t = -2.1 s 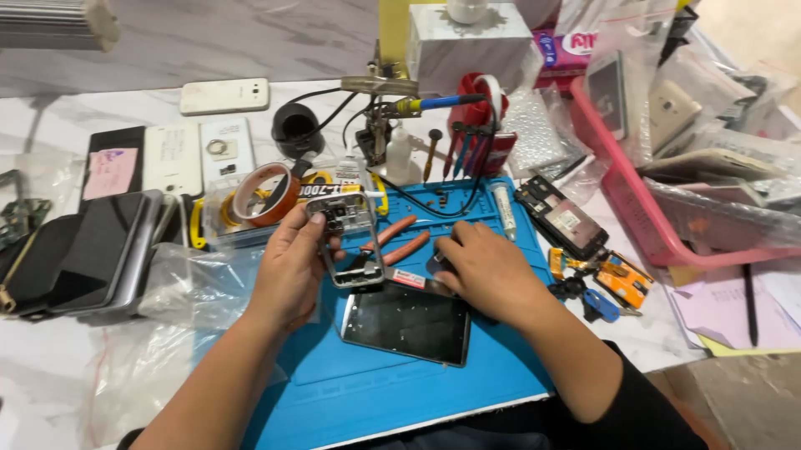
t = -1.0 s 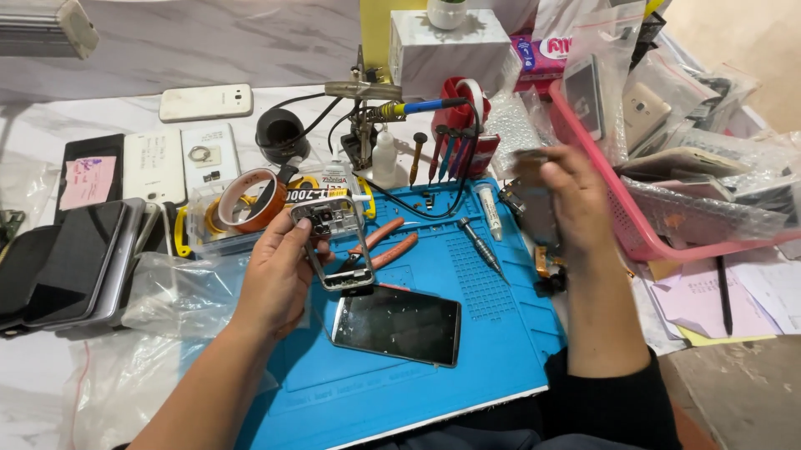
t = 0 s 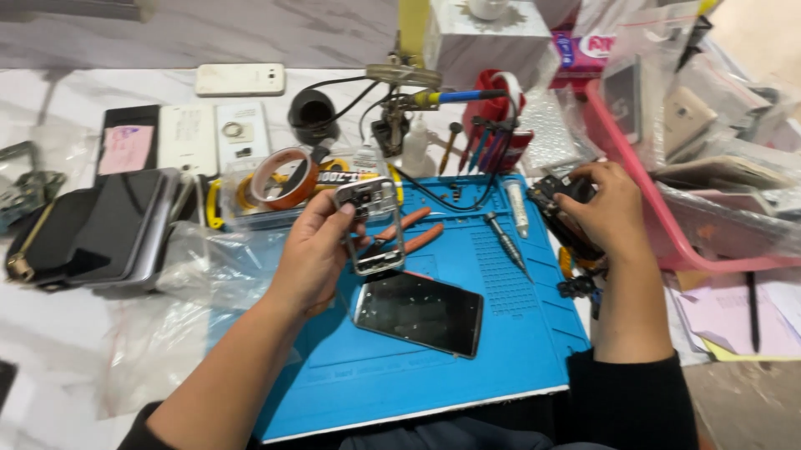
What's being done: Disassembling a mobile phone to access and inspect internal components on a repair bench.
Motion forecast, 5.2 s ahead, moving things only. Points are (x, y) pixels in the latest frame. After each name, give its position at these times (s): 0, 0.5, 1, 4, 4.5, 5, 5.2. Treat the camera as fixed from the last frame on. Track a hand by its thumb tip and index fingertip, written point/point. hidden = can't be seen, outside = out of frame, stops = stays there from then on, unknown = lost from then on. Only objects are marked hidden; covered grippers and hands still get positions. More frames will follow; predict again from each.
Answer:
silver phone midframe: (372, 226) (371, 225) (360, 211) hidden (60, 374) (77, 347) (139, 352)
left hand: (349, 207)/(357, 199) (348, 207)/(352, 204) (330, 200)/(339, 193) (235, 314)/(253, 302) (51, 388)/(100, 356) (22, 353)/(15, 319) (83, 341)/(82, 308)
right hand: (559, 196)/(574, 176) (546, 202)/(560, 183) (515, 208)/(518, 186) unknown

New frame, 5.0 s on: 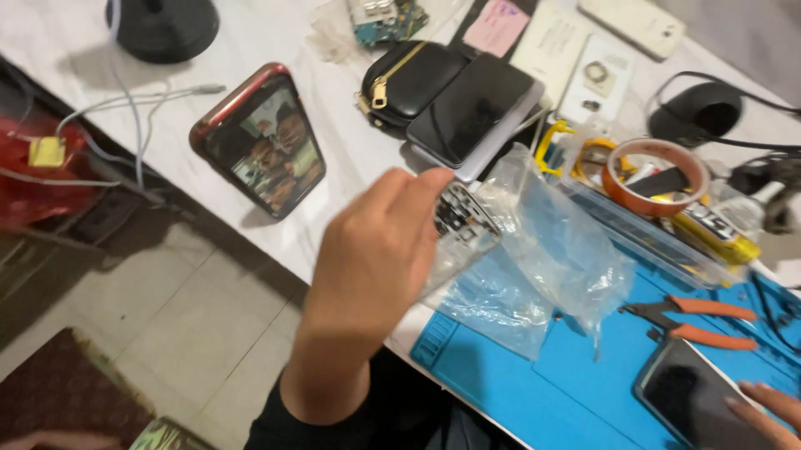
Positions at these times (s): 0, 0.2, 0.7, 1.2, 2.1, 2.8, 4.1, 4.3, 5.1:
silver phone midframe: (453, 235) (520, 294) (666, 361) outside outside stops
grey smartphone with white label: (695, 400) (695, 400) (695, 400) (695, 400) (695, 400) (695, 400) (695, 400) (695, 400) outside
crumpled clear plastic bag: (557, 238) (557, 238) (557, 238) (557, 238) (626, 241) (497, 292) (469, 284) (479, 277) (521, 288)
clear zip bag with red line: (488, 300) (488, 300) (488, 300) (464, 279) (551, 323) (575, 357) (484, 324) (490, 313) (532, 328)
left hand: (428, 214)/(457, 185) (507, 258)/(535, 228) (610, 346)/(633, 315) (529, 382)/(568, 344) (588, 434)/(615, 406) (529, 382)/(538, 356) (568, 417)/(568, 386) (592, 402)/(574, 377) (622, 399)/(656, 391)

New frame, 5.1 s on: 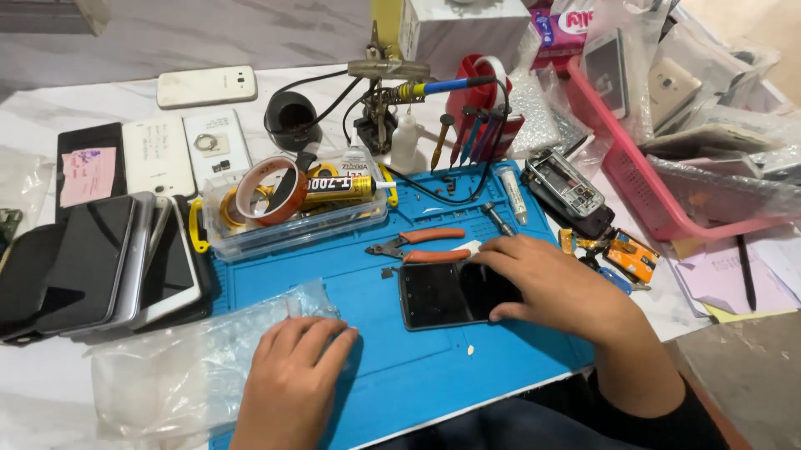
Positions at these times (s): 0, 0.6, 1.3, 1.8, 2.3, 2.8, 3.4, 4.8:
grey smartphone with white label: (461, 292) (476, 296) (404, 252) (410, 258) (412, 262) (412, 263) (410, 265) (164, 120)
clear zip bag with red line: (225, 387) (304, 294) stops
left hand: (344, 359)/(353, 333) (428, 355)/(475, 252) (376, 239)/(440, 239) (372, 235)/(459, 262) (373, 238)/(456, 257) (369, 238)/(455, 257) (372, 243)/(455, 258) (124, 127)/(107, 82)
right hand: (494, 318)/(473, 258) (491, 330)/(479, 252) (438, 214)/(435, 190) (447, 219)/(446, 201) (446, 222)/(450, 205) (446, 222)/(447, 205) (444, 222)/(444, 206) (445, 263)/(436, 243)

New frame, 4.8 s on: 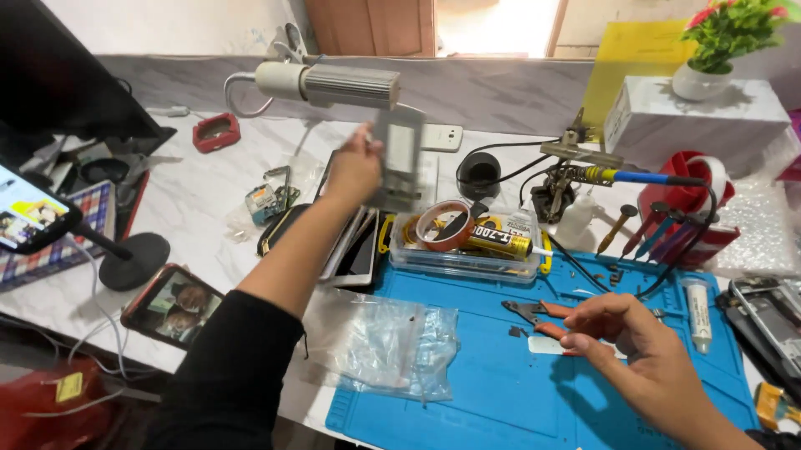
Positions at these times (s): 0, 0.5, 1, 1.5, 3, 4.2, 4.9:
grey smartphone with white label: (398, 159) (369, 169) (383, 173) (376, 176) stops
rose gold smartphone: hidden hidden hidden hidden hidden (566, 331) (534, 292)
clear phone-sized plastic bag: hidden hidden hidden hidden outside (576, 345) (546, 294)
left hand: (375, 158)/(377, 130) (356, 163)/(358, 157) (410, 177)/(397, 154) (449, 202)/(438, 181) (527, 298)/(534, 285) (565, 341)/(570, 302) (532, 291)/(523, 264)
right hand: (575, 339)/(572, 318) (580, 342)/(575, 329) (581, 343)/(577, 335) (608, 349)/(606, 343) outside (624, 296)/(615, 284) (534, 365)/(557, 364)

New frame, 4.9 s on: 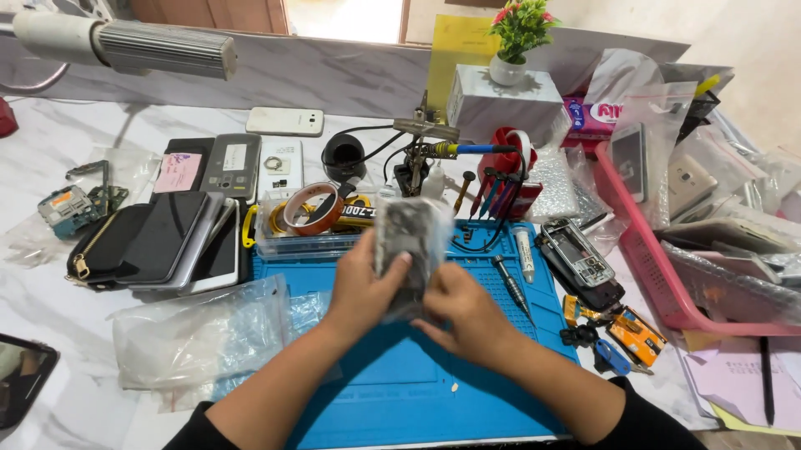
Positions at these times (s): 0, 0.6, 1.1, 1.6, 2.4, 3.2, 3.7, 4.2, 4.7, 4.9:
rose gold smartphone: (405, 256) (402, 250) (414, 245) (347, 213) (240, 180) (299, 184) (369, 228) (386, 235) (435, 243) (444, 232)
clear phone-sized plastic bag: (416, 256) (410, 242) (425, 245) (358, 222) (260, 175) (314, 183) (381, 239) (395, 244) (443, 252) (444, 247)
left hand: (403, 255)/(393, 233) (405, 266)/(387, 250) (422, 273)/(397, 224) (363, 226)/(346, 204) (247, 191)/(227, 168) (319, 209)/(280, 179) (362, 228)/(354, 210) (382, 251)/(376, 224) (428, 313)/(418, 243) (424, 286)/(408, 263)
right hand: (414, 322)/(432, 315) (418, 297)/(433, 288) (434, 300)/(439, 306) (453, 390)/(462, 402) (362, 354)/(377, 354) (344, 324)/(340, 326) (418, 286)/(421, 308) (415, 294)/(414, 300) (438, 303)/(443, 308) (435, 307)/(438, 312)

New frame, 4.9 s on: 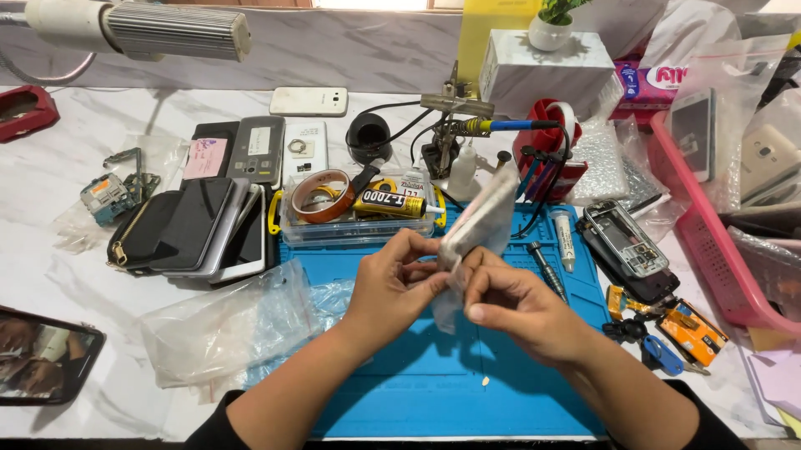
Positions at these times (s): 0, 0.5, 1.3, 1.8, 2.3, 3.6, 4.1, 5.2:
rose gold smartphone: (478, 222) (469, 256) (486, 268) (457, 247) (439, 241) (466, 302) (474, 322) (492, 299)
clear phone-sized plastic bag: (478, 240) (467, 271) (491, 266) (486, 241) (460, 241) (351, 302) (338, 329) (289, 283)
left hand: (455, 282)/(437, 256) (446, 262)/(440, 276) (446, 267)/(434, 262) (423, 275)/(425, 212) (385, 246)/(411, 209) (288, 297)/(326, 262) (337, 286)/(362, 294) (236, 325)/(236, 268)
right hand: (467, 307)/(470, 311) (451, 287)/(465, 271) (539, 253)/(542, 261) (566, 231)/(575, 232) (520, 245)/(500, 219) (511, 299)/(499, 288) (517, 330)/(508, 304) (527, 339)/(526, 324)

